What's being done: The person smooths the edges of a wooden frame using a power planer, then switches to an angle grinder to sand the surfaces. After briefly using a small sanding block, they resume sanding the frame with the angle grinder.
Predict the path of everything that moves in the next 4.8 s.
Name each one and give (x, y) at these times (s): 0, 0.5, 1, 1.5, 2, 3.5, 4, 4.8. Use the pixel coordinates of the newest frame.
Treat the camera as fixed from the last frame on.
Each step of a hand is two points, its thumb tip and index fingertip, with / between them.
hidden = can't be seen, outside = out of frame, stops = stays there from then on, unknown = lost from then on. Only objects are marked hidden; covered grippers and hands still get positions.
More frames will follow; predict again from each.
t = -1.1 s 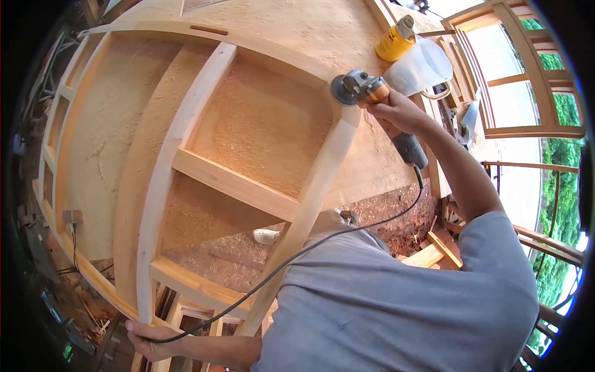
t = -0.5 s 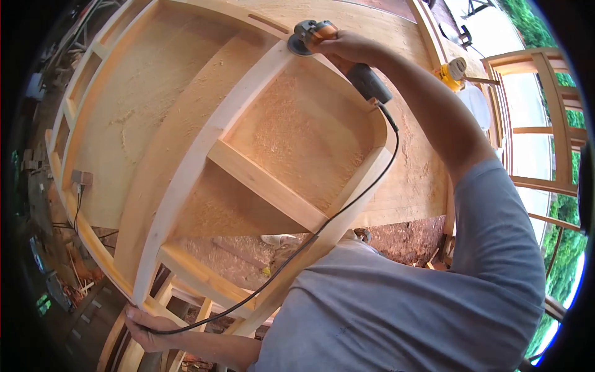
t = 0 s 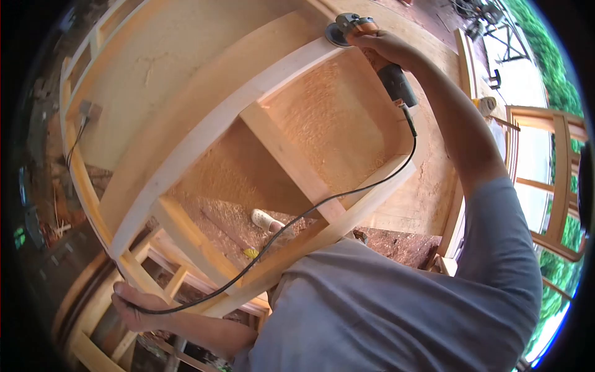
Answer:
orange and gray angle grinder: (372, 50) (280, 103) (273, 108) (160, 211) (260, 131) (334, 72) (307, 148) (372, 255)
black power cord: (279, 232) (246, 266) (211, 291) (197, 314) (226, 292) (267, 274) (247, 297) (259, 304)
left hand: (113, 283)/(127, 284) (118, 305)/(132, 303) (124, 329)/(133, 321) (122, 340)/(133, 334) (117, 356)/(131, 352) (130, 356)/(151, 351) (117, 345)/(135, 339) (112, 327)/(130, 328)
right hand: (351, 40)/(353, 41) (249, 105)/(262, 98) (245, 110)/(261, 105) (147, 222)/(152, 204) (231, 136)/(243, 122) (305, 64)/(307, 63) (277, 147)/(290, 139) (361, 260)/(367, 240)

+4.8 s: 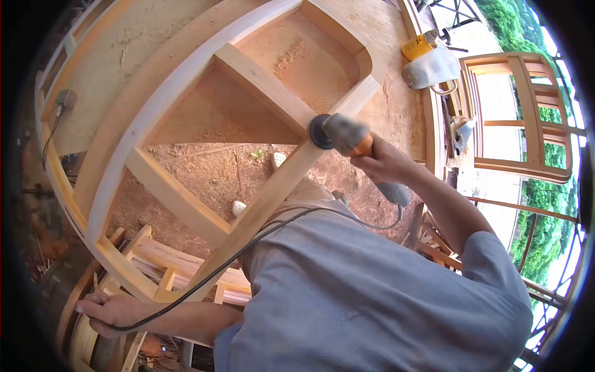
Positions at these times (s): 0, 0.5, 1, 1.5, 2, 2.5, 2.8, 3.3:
orange and gray angle grinder: (363, 151) (303, 86) (262, 51) (342, 115) (356, 143) (277, 57) (258, 49) (357, 134)
black power cord: (253, 242) (244, 240) (233, 229) (250, 244) (253, 255) (259, 239) (259, 230) (257, 273)
left hand: (75, 296)/(99, 301) (88, 324)/(113, 319) (103, 340)/(125, 337) (91, 322)/(115, 319) (97, 318)/(120, 316) (118, 345)/(140, 337) (134, 354)/(154, 344) (120, 345)/(142, 341)
right hand: (353, 155)/(352, 140) (284, 91)/(292, 85) (239, 55)/(251, 54) (328, 118)/(326, 108) (344, 150)/(341, 131) (257, 61)/(264, 57) (235, 54)/(248, 50) (348, 140)/(345, 126)

